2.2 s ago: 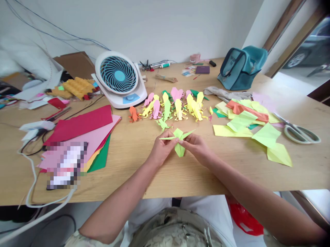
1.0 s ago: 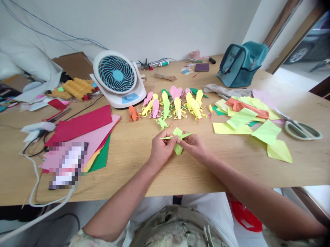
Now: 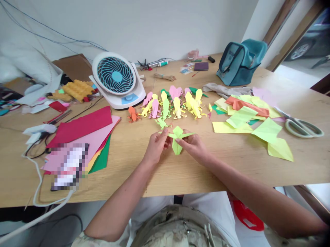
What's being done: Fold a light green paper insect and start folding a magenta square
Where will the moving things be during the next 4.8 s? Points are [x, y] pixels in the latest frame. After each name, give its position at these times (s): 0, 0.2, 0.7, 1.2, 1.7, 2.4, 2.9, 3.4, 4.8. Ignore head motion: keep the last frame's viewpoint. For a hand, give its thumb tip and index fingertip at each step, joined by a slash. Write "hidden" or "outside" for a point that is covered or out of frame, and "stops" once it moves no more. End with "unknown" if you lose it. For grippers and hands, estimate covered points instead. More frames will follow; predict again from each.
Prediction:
light green paper insect: [177, 139] [181, 136] [176, 140] [173, 140] [173, 140] [170, 138] [173, 138] [179, 141] [175, 137]
left hand: [173, 130]/[171, 142] [181, 139]/[173, 147] unknown
right hand: [174, 140]/[177, 142] [177, 136]/[178, 141] [173, 142]/[175, 143] [178, 136]/[180, 138] [179, 135]/[182, 139] [185, 128]/[177, 133] [175, 138]/[176, 140] [180, 139]/[178, 142] [178, 135]/[181, 138]

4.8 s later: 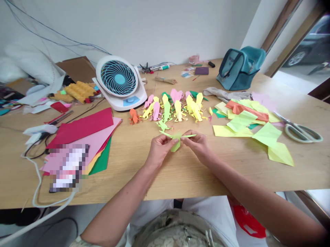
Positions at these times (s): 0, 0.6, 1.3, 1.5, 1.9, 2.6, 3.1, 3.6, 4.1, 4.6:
right hand: [180, 138]/[182, 141] [178, 139]/[180, 140] [185, 142]/[188, 146] [197, 135]/[199, 137] [191, 138]/[186, 135] [189, 145]/[186, 146] [189, 147]/[186, 148] [187, 146]/[187, 147] [188, 147]/[188, 148] [185, 144]/[187, 145]

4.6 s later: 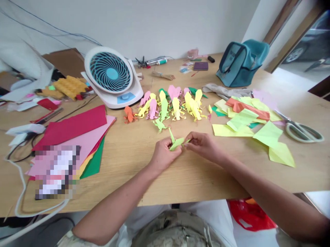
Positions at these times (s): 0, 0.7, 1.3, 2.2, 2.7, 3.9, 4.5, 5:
left hand: [182, 148]/[182, 148] [183, 147]/[183, 147] [185, 144]/[179, 148] [188, 146]/[181, 149] [184, 145]/[182, 146] stops
right hand: [184, 146]/[186, 146] [182, 143]/[186, 143] [190, 138]/[187, 136] [190, 143]/[186, 143] [188, 142]/[186, 144] [185, 142]/[185, 143] [185, 138]/[184, 140] [185, 137]/[190, 142]

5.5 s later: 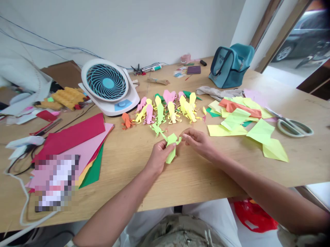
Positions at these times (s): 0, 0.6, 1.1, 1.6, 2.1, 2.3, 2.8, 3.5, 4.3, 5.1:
light green paper insect: [171, 145] [171, 145] [171, 145] [170, 145] [170, 144] [170, 144] [171, 145] [168, 153] [166, 152] [170, 149]
left hand: [180, 143]/[177, 145] [180, 143]/[177, 142] [184, 148]/[179, 145] [184, 147]/[178, 146] [183, 146]/[179, 146] [181, 145]/[178, 146] [180, 146]/[178, 148] [183, 152]/[177, 151] [180, 146]/[176, 148] [180, 148]/[178, 151]
right hand: [181, 136]/[183, 140] [185, 137]/[179, 134] [184, 141]/[176, 143] [184, 144]/[178, 144] [184, 142]/[181, 145] [183, 143]/[180, 145] [183, 144]/[182, 147] [178, 147]/[182, 144] [182, 151]/[180, 152] [182, 145]/[181, 140]

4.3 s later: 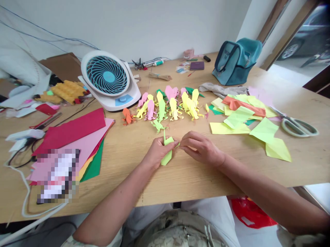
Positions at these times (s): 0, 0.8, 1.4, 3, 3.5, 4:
light green paper insect: [167, 148] [172, 146] [171, 147] [184, 141] [183, 143] [186, 137]
orange paper insect: [127, 116] [127, 116] [127, 116] [117, 126] [101, 179] [101, 187]
left hand: [182, 143]/[177, 145] [181, 145]/[180, 148] [180, 145]/[179, 149] [127, 120]/[119, 125] [108, 178]/[114, 163] [172, 144]/[165, 126]
right hand: [183, 148]/[181, 149] [183, 142]/[183, 137] [182, 139]/[178, 138] [184, 138]/[185, 137] [182, 142]/[184, 139] [187, 134]/[189, 133]

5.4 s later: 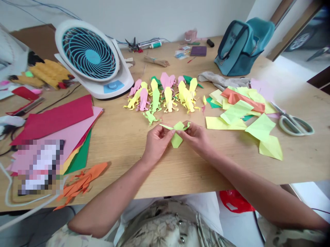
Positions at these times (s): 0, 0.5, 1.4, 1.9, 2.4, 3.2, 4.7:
light green paper insect: [177, 133] [178, 136] [180, 135] [186, 141] [186, 143] [183, 139] [182, 139]
left hand: [176, 130]/[174, 131] [174, 130]/[172, 131] [175, 130]/[174, 130] [174, 139]/[180, 139] [176, 143]/[180, 143] [179, 135]/[173, 135] [175, 134]/[174, 133]
right hand: [175, 133]/[179, 132] [173, 134]/[177, 132] [175, 132]/[178, 133] [178, 138]/[180, 140] [177, 143]/[182, 143] [179, 137]/[182, 139] [175, 139]/[182, 141]

